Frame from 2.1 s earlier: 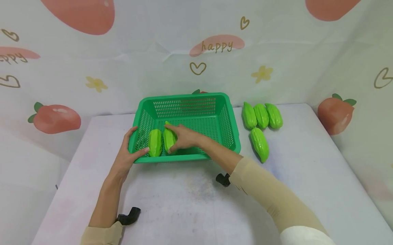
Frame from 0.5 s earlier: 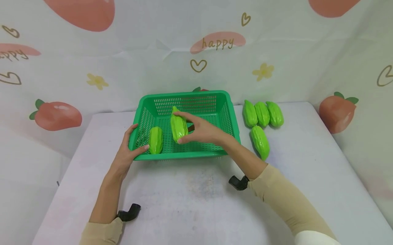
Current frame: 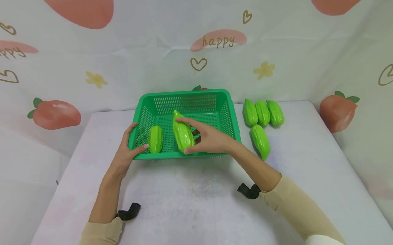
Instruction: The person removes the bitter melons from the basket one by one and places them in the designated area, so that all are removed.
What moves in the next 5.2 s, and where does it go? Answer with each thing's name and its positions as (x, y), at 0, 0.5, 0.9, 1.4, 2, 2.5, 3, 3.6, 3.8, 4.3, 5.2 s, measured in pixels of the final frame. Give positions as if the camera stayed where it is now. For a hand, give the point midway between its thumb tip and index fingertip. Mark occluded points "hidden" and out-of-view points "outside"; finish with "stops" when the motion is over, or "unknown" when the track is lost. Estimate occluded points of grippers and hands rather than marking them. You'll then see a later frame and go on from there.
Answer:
green bitter melon: (183, 133) (198, 130) (212, 126) (222, 125) (237, 125) (251, 129) (265, 137) (277, 141) (278, 141) (275, 143) (272, 143)
right hand: (178, 136) (193, 132) (206, 127) (219, 123) (239, 121) (253, 125) (267, 131) (280, 135) (282, 135) (279, 140) (276, 141)

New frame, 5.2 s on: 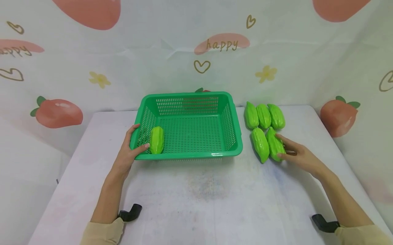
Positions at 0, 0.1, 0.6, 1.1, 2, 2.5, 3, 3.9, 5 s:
right hand: (277, 145) (277, 144) (285, 138) (281, 131) (256, 127) (245, 124) (230, 123) (201, 122) (175, 129)

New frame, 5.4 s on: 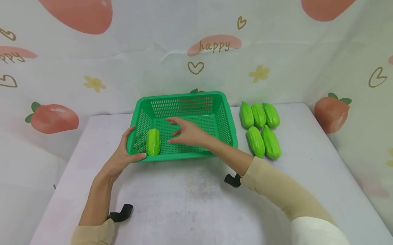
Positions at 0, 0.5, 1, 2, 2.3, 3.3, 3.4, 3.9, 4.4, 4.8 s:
green bitter melon: (153, 142) (153, 142) (153, 142) (153, 143) (153, 143) (154, 140) (154, 140) (154, 140) (156, 132) (163, 130)
right hand: (164, 131) (156, 131) (151, 134) (148, 137) (147, 138) (148, 135) (148, 135) (148, 133) (149, 125) (156, 123)

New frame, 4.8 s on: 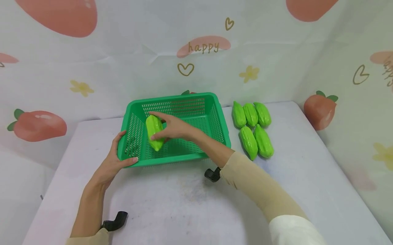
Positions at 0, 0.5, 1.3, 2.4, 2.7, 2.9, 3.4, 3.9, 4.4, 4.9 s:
green bitter melon: (155, 133) (165, 131) (183, 126) (211, 122) (219, 121) (223, 121) (237, 122) (251, 125) (263, 128) (274, 133)
right hand: (147, 126) (158, 122) (177, 117) (208, 112) (216, 111) (221, 112) (236, 114) (250, 117) (263, 120) (274, 124)

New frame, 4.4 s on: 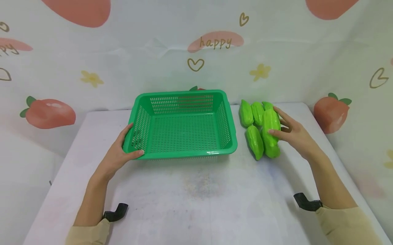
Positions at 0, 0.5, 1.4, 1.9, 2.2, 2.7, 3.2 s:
green bitter melon: (271, 127) (282, 134) (287, 140) (284, 143) stops
right hand: (272, 119) (283, 125) (288, 132) (285, 135) (284, 136) (285, 135) (287, 133)

